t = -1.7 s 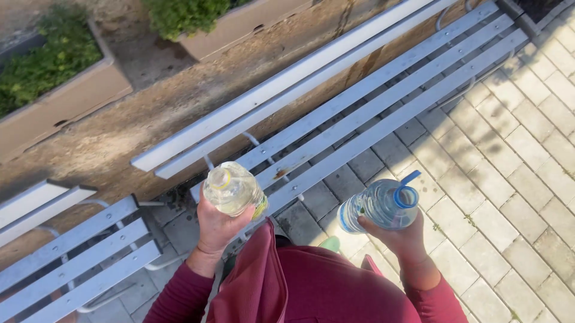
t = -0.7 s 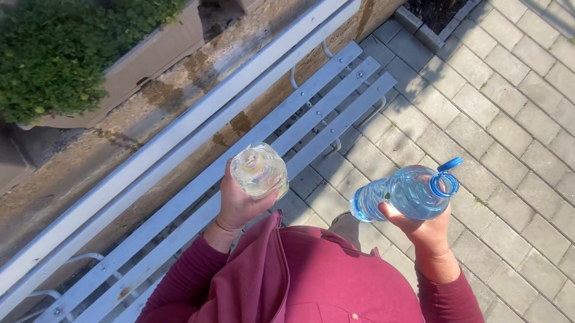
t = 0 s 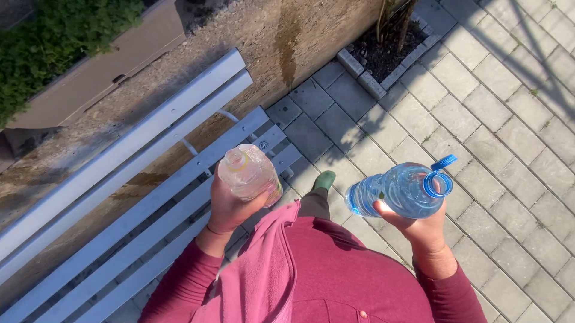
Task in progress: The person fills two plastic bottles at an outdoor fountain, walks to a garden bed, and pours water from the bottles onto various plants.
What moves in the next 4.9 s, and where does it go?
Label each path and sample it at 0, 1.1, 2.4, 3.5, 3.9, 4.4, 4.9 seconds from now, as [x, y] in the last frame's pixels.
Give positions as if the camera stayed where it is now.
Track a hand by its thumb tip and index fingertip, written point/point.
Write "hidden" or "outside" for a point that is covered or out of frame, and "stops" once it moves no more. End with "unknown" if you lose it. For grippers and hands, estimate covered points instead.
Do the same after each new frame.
clear plastic bottle with yellow neck ring and label: [250, 176] outside outside outside stops
Rosa plastic bottle with blue cap and label: [397, 193] outside outside outside outside outside outside
left hand: [271, 190]/[243, 156] outside outside outside outside outside outside
right hand: [374, 199]/[403, 181] outside outside outside outside outside outside

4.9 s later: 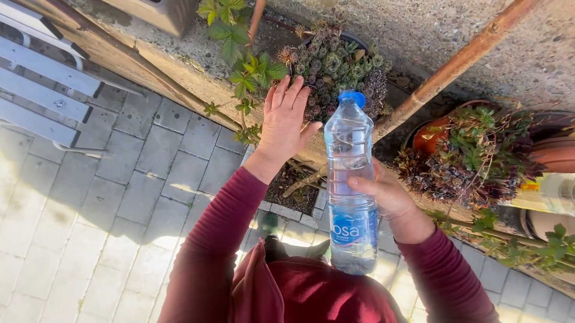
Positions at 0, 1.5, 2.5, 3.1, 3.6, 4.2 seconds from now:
Rosa plastic bottle with blue cap and label: [351, 184] [369, 156] [368, 175] [356, 174] [360, 169] [363, 170]
left hand: [318, 123]/[306, 88] [301, 109]/[304, 106] [317, 117]/[315, 122] [318, 113]/[314, 120] stops
right hand: [344, 183]/[345, 157] [368, 150]/[366, 133] [365, 177]/[361, 153] [350, 178]/[349, 155] [353, 161]/[347, 141] [354, 165]/[351, 145]

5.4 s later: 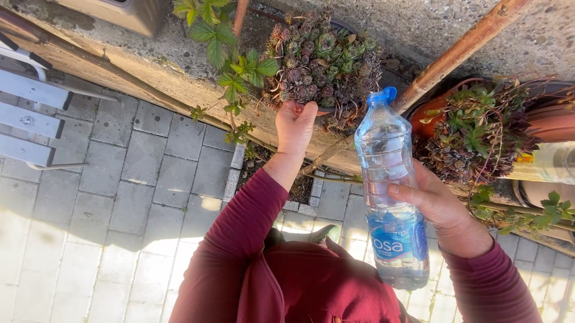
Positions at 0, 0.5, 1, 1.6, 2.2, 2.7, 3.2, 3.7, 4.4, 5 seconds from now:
Rosa plastic bottle with blue cap and label: [391, 188] [378, 182] [372, 169] [335, 164] [322, 175] [341, 176] [348, 178] [350, 182] [368, 183] [367, 188]
left hand: [315, 108]/[312, 114] [314, 105]/[313, 111] [332, 98]/[317, 60] [310, 93]/[317, 70] [309, 65]/[312, 29] [305, 63]/[290, 30] [304, 65]/[291, 31] [304, 65]/[291, 31] [316, 104]/[300, 110] [310, 101]/[308, 101]
right hand: [383, 194]/[375, 170] [370, 174]/[364, 156] [354, 169]/[358, 139] [329, 136]/[326, 125] [327, 156]/[315, 145] [341, 153]/[328, 143] [343, 150]/[331, 143] [345, 159]/[333, 153] [367, 172]/[361, 158] [366, 178]/[361, 163]

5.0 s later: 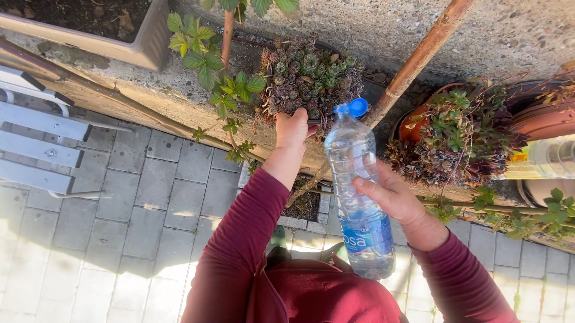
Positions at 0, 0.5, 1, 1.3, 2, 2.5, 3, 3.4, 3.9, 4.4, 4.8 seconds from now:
Rosa plastic bottle with blue cap and label: [358, 191] [362, 195] [349, 189] [350, 194] [347, 195] [413, 237] [551, 240] [555, 236] [551, 224] [550, 220] [554, 229]
left hand: [302, 115]/[300, 115] [300, 115]/[296, 115] [301, 118]/[302, 115] [301, 117]/[302, 117] [343, 176]/[325, 142] [407, 294]/[419, 249] [491, 296]/[498, 254] [485, 213]/[489, 174] [491, 156]/[482, 119] [495, 166]/[455, 104] [490, 167]/[456, 107]
right hand: [356, 181]/[351, 168] [359, 174]/[349, 171] [334, 165]/[330, 160] [335, 172]/[332, 166] [340, 218]/[351, 187] [442, 305]/[474, 228] [548, 298]/[564, 238] [564, 276]/[559, 223] [554, 253]/[550, 216] [562, 246]/[551, 206] [565, 256]/[557, 210]

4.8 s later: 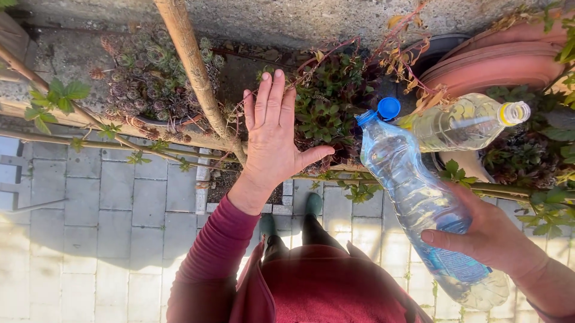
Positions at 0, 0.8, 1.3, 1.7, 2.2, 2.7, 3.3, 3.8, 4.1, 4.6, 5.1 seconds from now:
Rosa plastic bottle with blue cap and label: [425, 206] [422, 209] [412, 193] [396, 201] [405, 204] [421, 204] [410, 198] [415, 196] [416, 196] [424, 203] [432, 205]
left hand: [338, 151]/[293, 88] [333, 145]/[290, 83] [326, 141]/[307, 102] [366, 213]/[363, 187] [401, 282]/[416, 230] [287, 128]/[298, 123] [268, 83]/[278, 46] [280, 87]/[287, 62] [323, 102]/[341, 97] [325, 115]/[316, 94] [325, 114]/[314, 95]
right hand: [427, 235]/[435, 185] [425, 237]/[433, 184] [411, 215]/[419, 165] [382, 224]/[403, 176] [397, 223]/[393, 156] [390, 193]/[401, 146] [382, 190]/[390, 150] [389, 187]/[387, 149] [388, 182]/[393, 147] [392, 186]/[393, 144] [397, 188]/[396, 148]

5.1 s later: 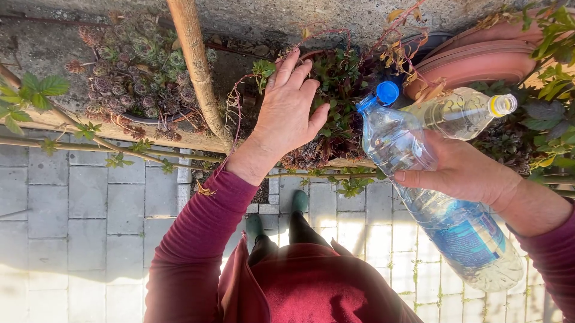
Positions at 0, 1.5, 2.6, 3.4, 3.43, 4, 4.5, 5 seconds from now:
Rosa plastic bottle with blue cap and label: [433, 191] [439, 199] [467, 214] [442, 237] [442, 236] [440, 207] [433, 194] [435, 196]
left hand: [327, 106]/[315, 88] [325, 105]/[315, 87] [327, 115]/[325, 106] [327, 173]/[321, 152] [327, 172]/[320, 150] [322, 174]/[312, 137] [315, 170]/[314, 138] [314, 170]/[314, 137]
right hand: [400, 176]/[395, 139] [403, 181]/[400, 152] [458, 224]/[461, 169] [412, 230]/[424, 190] [413, 228]/[426, 189] [406, 192]/[408, 151] [397, 177]/[400, 138] [399, 178]/[399, 148]

